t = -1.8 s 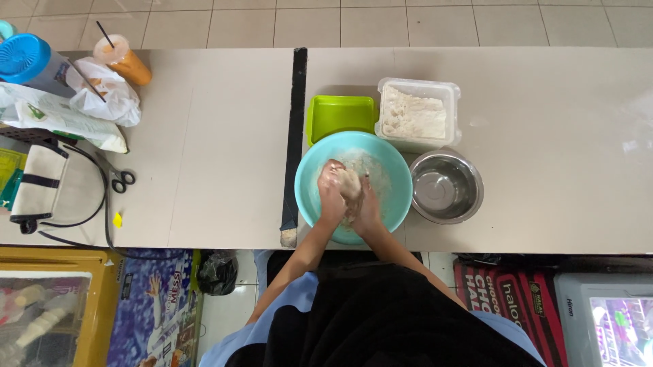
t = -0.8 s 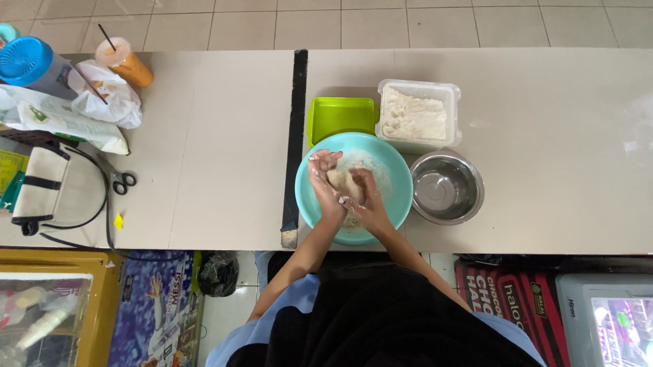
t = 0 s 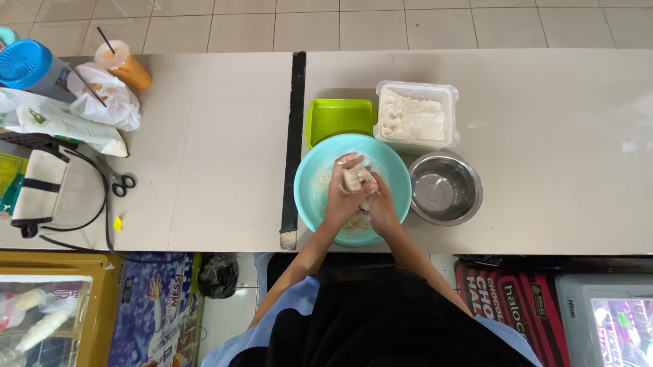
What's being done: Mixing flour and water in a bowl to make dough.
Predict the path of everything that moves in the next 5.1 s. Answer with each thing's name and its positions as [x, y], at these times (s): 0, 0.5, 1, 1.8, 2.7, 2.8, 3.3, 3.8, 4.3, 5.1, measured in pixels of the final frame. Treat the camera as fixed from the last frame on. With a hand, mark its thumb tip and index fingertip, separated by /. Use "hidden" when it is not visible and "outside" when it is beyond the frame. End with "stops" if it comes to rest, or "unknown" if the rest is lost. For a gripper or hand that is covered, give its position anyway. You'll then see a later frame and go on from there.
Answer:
large lump of dough: [354, 179] [353, 184] [359, 186] [356, 186] [359, 181] [361, 183] [353, 185] [356, 191] [345, 197] [344, 203]
left hand: [373, 182]/[356, 156] [347, 167]/[350, 162] [359, 180]/[333, 146] [349, 169]/[354, 170] [364, 188]/[355, 170] [367, 193]/[362, 172] [348, 176]/[346, 175] [366, 211]/[364, 176] [329, 173]/[360, 176] [339, 180]/[351, 179]
right hand: [369, 189]/[368, 173] [355, 189]/[358, 177] [367, 190]/[363, 181] [361, 191]/[364, 179] [370, 186]/[366, 178] [372, 187]/[368, 184] [366, 195]/[363, 177] [367, 196]/[364, 186] [403, 176]/[367, 164] [361, 198]/[340, 184]

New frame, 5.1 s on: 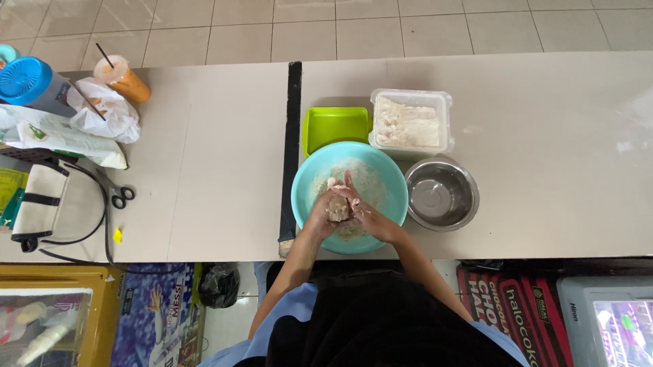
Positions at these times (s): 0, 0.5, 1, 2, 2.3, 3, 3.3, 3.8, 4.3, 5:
large lump of dough: [339, 207] [335, 197] [344, 193] [354, 204] [352, 213] [354, 202] [353, 204] stops
left hand: [334, 185]/[345, 183] [334, 188]/[334, 178] [353, 193]/[342, 182] [352, 196]/[355, 188] [334, 189]/[344, 173] [368, 203]/[370, 192] [366, 202]/[363, 198] [361, 212]/[348, 177] [362, 212]/[354, 196] [358, 212]/[353, 198]
right hand: [354, 202]/[334, 188] [346, 205]/[337, 188] [358, 192]/[356, 177] [354, 189]/[343, 191] [343, 195]/[341, 199] [374, 177]/[373, 160] [368, 179]/[365, 174] [356, 210]/[350, 194] [358, 201]/[356, 197] [357, 203]/[355, 198]

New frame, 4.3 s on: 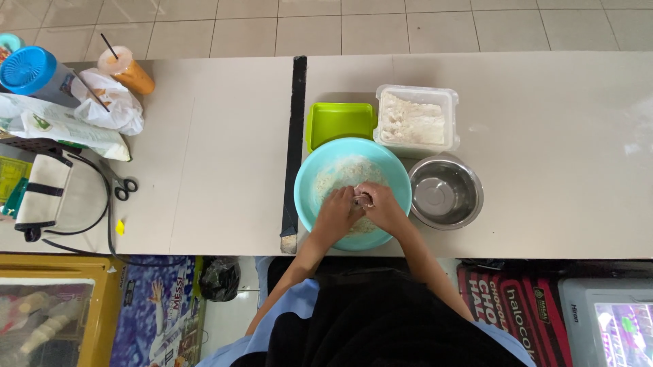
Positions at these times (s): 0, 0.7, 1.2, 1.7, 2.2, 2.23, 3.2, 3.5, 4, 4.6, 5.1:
small dough ball: hidden hidden [378, 182] [358, 184] hidden hidden hidden hidden [352, 182] [354, 180] [368, 174]
left hand: [364, 210]/[357, 193] [361, 209]/[356, 195] [356, 205]/[358, 208] [352, 171]/[362, 164] [350, 187]/[368, 172] [346, 185]/[358, 167] [347, 183]/[372, 169] [323, 166]/[344, 147] [324, 154]/[361, 134] [316, 154]/[350, 131] [360, 172]/[370, 160]
right hand: [361, 199]/[359, 195] [360, 201]/[358, 195] [380, 182]/[375, 179] [363, 192]/[363, 182] [354, 191]/[350, 165] [354, 196]/[348, 167] [361, 185]/[354, 152] [343, 207]/[332, 175] [395, 162]/[386, 143] [361, 187]/[357, 174] [371, 178]/[372, 162]

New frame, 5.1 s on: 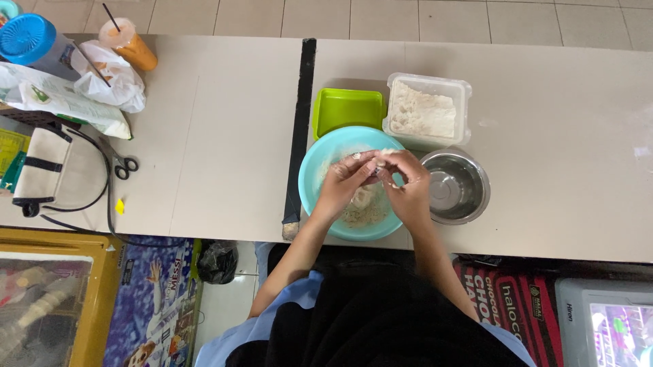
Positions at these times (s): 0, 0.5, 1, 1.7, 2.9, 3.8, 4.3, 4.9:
small dough ball: [377, 166] [380, 168] [404, 155] [373, 174] hidden hidden hidden hidden
left hand: [369, 164]/[379, 153] [372, 168]/[376, 170] [364, 178]/[365, 176] [363, 174]/[367, 169] [353, 172]/[367, 151] [341, 166]/[372, 149] [339, 168]/[370, 150] [345, 170]/[374, 157]
right hand: [380, 170]/[382, 155] [380, 174]/[380, 166] [416, 160]/[413, 151] [383, 176]/[381, 171] [349, 193]/[343, 158] [365, 177]/[358, 138] [367, 179]/[358, 141] [357, 182]/[346, 146]

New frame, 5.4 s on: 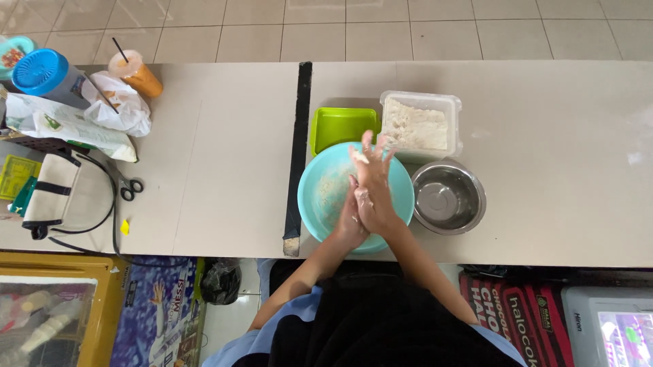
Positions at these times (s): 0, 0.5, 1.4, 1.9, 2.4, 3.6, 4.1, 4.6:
left hand: [345, 179]/[373, 168] [340, 181]/[367, 167] [334, 178]/[360, 161] [331, 175]/[360, 158] [332, 174]/[358, 159] [347, 182]/[369, 163] [342, 180]/[361, 161] [328, 175]/[348, 155]
right hand: [362, 189]/[351, 147] [357, 188]/[346, 154] [356, 192]/[345, 157] [357, 191]/[343, 160] [354, 191]/[341, 158] [347, 202]/[333, 172] [348, 209]/[333, 177] [342, 211]/[328, 179]

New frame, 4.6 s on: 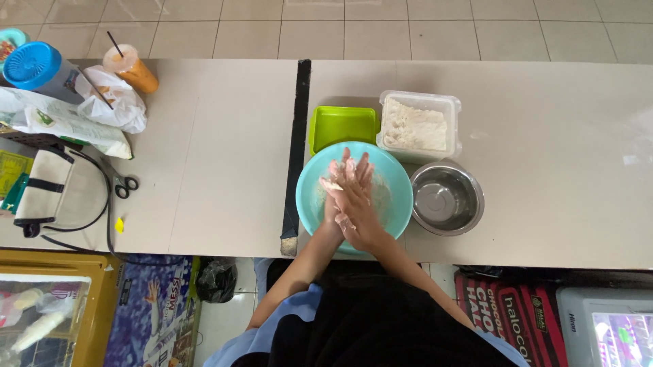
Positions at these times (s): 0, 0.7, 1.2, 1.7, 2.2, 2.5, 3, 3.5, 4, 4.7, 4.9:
small dough ball: hidden [348, 193] [366, 158] [338, 109] stops
small rough piece of dough: hidden hidden hidden hidden hidden hidden hidden hidden [367, 191] [337, 193] [345, 196]
left hand: [329, 172]/[350, 152] [300, 163]/[326, 145] [320, 175]/[332, 164] [326, 182]/[341, 175] [339, 186]/[350, 182] [348, 192]/[358, 186] [350, 209]/[356, 183] [356, 212]/[356, 182] [353, 200]/[356, 191] [313, 142]/[343, 117] [317, 145]/[347, 119]
right hand: [343, 209]/[330, 176] [348, 197]/[349, 167] [378, 150]/[368, 151] [370, 153]/[364, 146] [354, 216]/[348, 203] [356, 210]/[351, 196] [361, 210]/[349, 198] [357, 209]/[355, 203] [366, 192]/[362, 184] [356, 190]/[351, 176] [355, 171]/[356, 148]

